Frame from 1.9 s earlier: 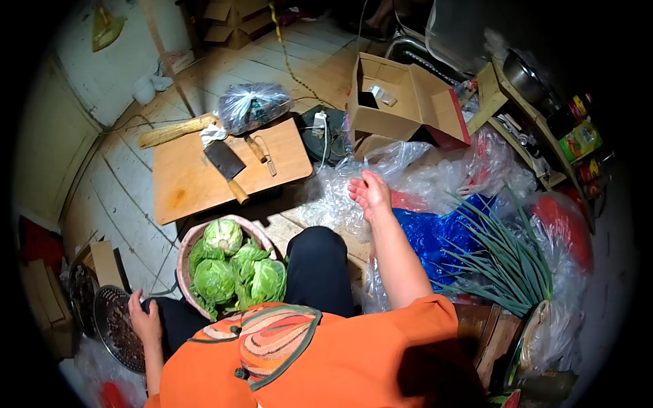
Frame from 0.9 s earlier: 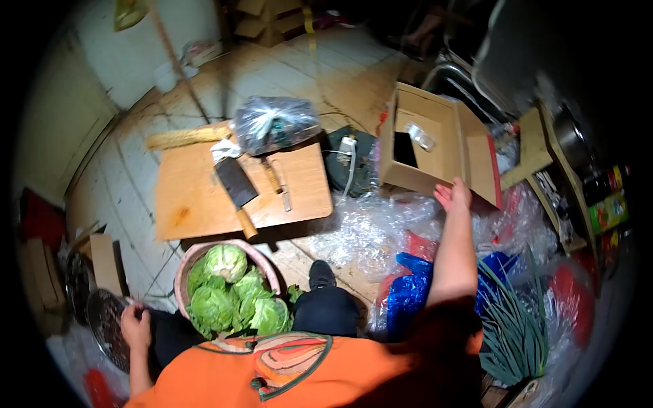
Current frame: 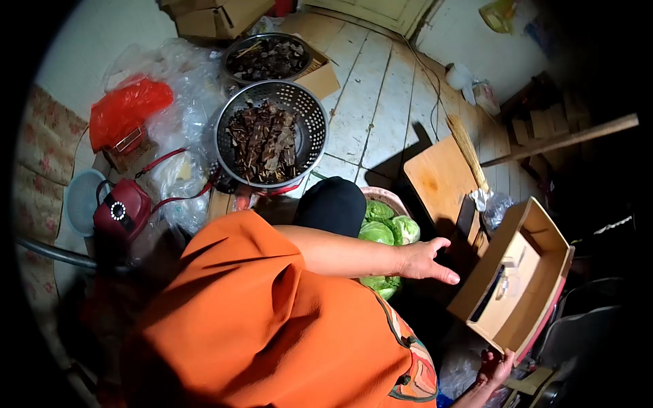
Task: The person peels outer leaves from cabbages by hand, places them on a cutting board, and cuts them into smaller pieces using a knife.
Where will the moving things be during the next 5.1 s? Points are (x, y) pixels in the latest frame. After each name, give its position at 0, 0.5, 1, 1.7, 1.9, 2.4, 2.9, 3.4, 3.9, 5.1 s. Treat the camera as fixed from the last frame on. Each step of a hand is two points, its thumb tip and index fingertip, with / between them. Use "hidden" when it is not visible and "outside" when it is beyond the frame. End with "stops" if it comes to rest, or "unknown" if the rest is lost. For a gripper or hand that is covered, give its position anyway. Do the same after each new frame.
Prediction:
shoebox with red lid: (515, 277) (397, 178) (158, 96) (97, 166) (93, 169) (203, 198) (203, 198) (203, 198) hidden hidden
brown cardboard box: (501, 319) (501, 319) (501, 319) (501, 319) (501, 319) (501, 319) (501, 319) (513, 325) (509, 322) (464, 335)
left hand: (454, 283)/(445, 241) (352, 226)/(341, 185) (157, 168)/(150, 145) (81, 214)/(82, 212) (74, 204)/(68, 205) (260, 276)/(259, 270) outside (363, 206)/(378, 193) (377, 200)/(379, 193) (381, 207)/(383, 201)
right hand: (509, 347)/(505, 345) (460, 267)/(459, 273) (336, 179)/(346, 149) (355, 244)/(350, 230) (353, 251)/(349, 238) (391, 275)/(387, 264) (479, 321)/(477, 315) (493, 325)/(502, 330) (482, 328)/(486, 330) (429, 340)/(432, 339)

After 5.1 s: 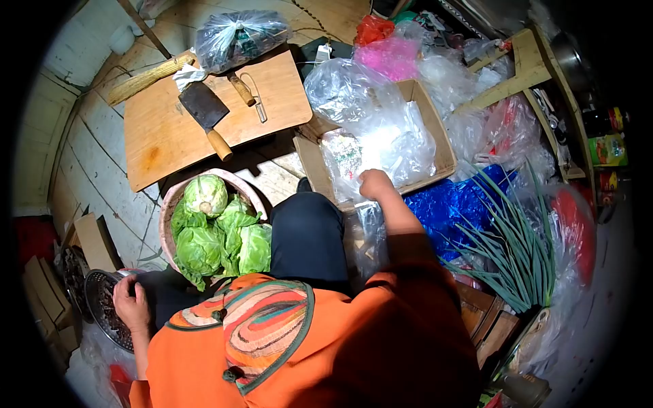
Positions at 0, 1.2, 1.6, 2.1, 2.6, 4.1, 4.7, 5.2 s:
brown cardboard box: (375, 148) (393, 147) (393, 147) (393, 147) (393, 147) (393, 162) (446, 99) (409, 133)
large clear plastic bag: (372, 120) (351, 157) (345, 166) (337, 147) (460, 72) (432, 60) stops
left hand: (136, 285)/(132, 279) (136, 284)/(133, 278) (138, 289)/(134, 283) (136, 285)/(133, 279) (134, 282)/(131, 276) (134, 293)/(132, 289) (137, 306)/(134, 302) (138, 302)/(135, 297)
right hand: (363, 190)/(366, 181) (383, 181)/(380, 174) (361, 202)/(361, 192) (348, 195)/(350, 190) (492, 73)/(499, 52) (411, 191)/(417, 179) (537, 167)/(526, 148) (465, 192)/(458, 174)

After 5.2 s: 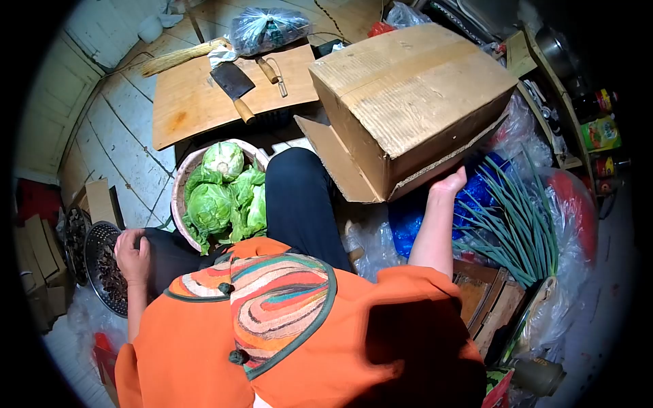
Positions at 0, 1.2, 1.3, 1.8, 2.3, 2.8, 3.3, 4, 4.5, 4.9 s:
brown cardboard box: (408, 107) (397, 114) (397, 112) (403, 83) (388, 71) (394, 74) stops
right hand: (461, 159)/(454, 143) (387, 140)/(398, 133) (385, 143)/(392, 136) (400, 120)/(401, 112) (389, 96)/(387, 92) (377, 114)/(382, 91) (350, 151)/(355, 137) (286, 180)/(296, 184) (287, 183)/(290, 190) (286, 183)/(289, 189)

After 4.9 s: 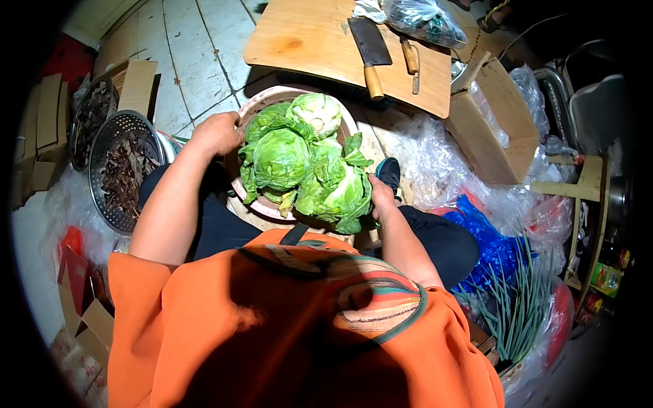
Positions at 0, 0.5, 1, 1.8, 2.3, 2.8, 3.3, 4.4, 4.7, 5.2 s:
pink basin of cabbages: (298, 156) (297, 156) (292, 158) (328, 154) (329, 148) stops
left hand: (239, 137)/(236, 125) (237, 130)/(223, 130) (231, 140)/(225, 146) (277, 114)/(267, 113) (315, 111)/(313, 92) (270, 134)/(276, 117) (323, 104)/(326, 94) outside outside outside
right hand: (370, 174)/(365, 179) (370, 172)/(362, 177) (358, 165)/(349, 170) (385, 164)/(376, 164) (409, 171)/(408, 171) (376, 206)/(382, 194) (406, 217)/(405, 202) (418, 194)/(416, 182) (426, 176)/(423, 166) (416, 172)/(413, 163)

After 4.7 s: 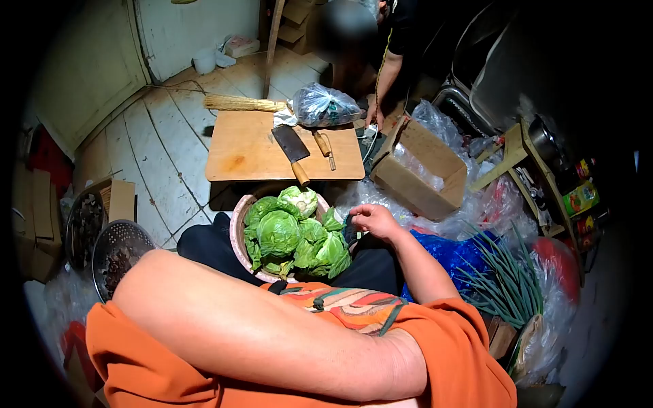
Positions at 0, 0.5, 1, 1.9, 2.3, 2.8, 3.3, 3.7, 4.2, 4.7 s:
left hand: outside outside (270, 371)/(290, 361) (204, 157)/(198, 153) (212, 164)/(210, 170) (216, 162)/(220, 163) (214, 174)/(220, 170) (214, 173)/(219, 171) (211, 175)/(205, 177) (277, 183)/(278, 172)
right hand: (353, 220)/(350, 215) (345, 221)/(342, 216) (338, 225)/(336, 220) (341, 180)/(349, 173) (357, 179)/(359, 184) (340, 168)/(334, 167) (342, 170)/(336, 168) (340, 167)/(333, 168) (344, 174)/(338, 185) (309, 205)/(319, 200)

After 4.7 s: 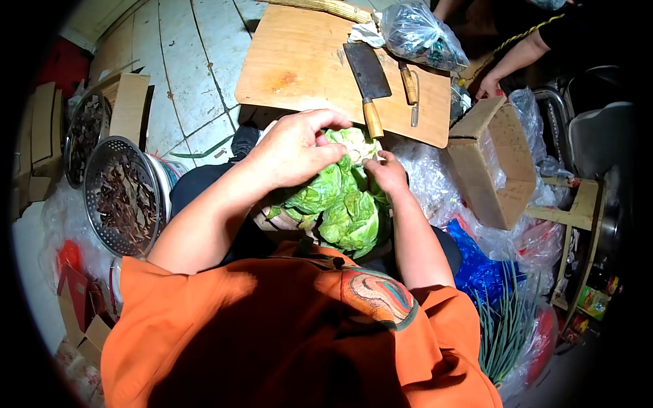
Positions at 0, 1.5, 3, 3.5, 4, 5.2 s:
pale green cabbage: (354, 146) (354, 146) (351, 147) (356, 150) (315, 146) (326, 75)
left hand: (337, 150)/(344, 128) (323, 202)/(343, 173) (347, 138)/(330, 126) (361, 155)/(340, 130) (305, 149)/(286, 123) (328, 69)/(305, 50)
right hand: (364, 162)/(378, 155) (372, 152)/(370, 151) (363, 154)/(377, 148) (363, 167)/(373, 142) (330, 168)/(343, 117) (377, 112)/(383, 109)

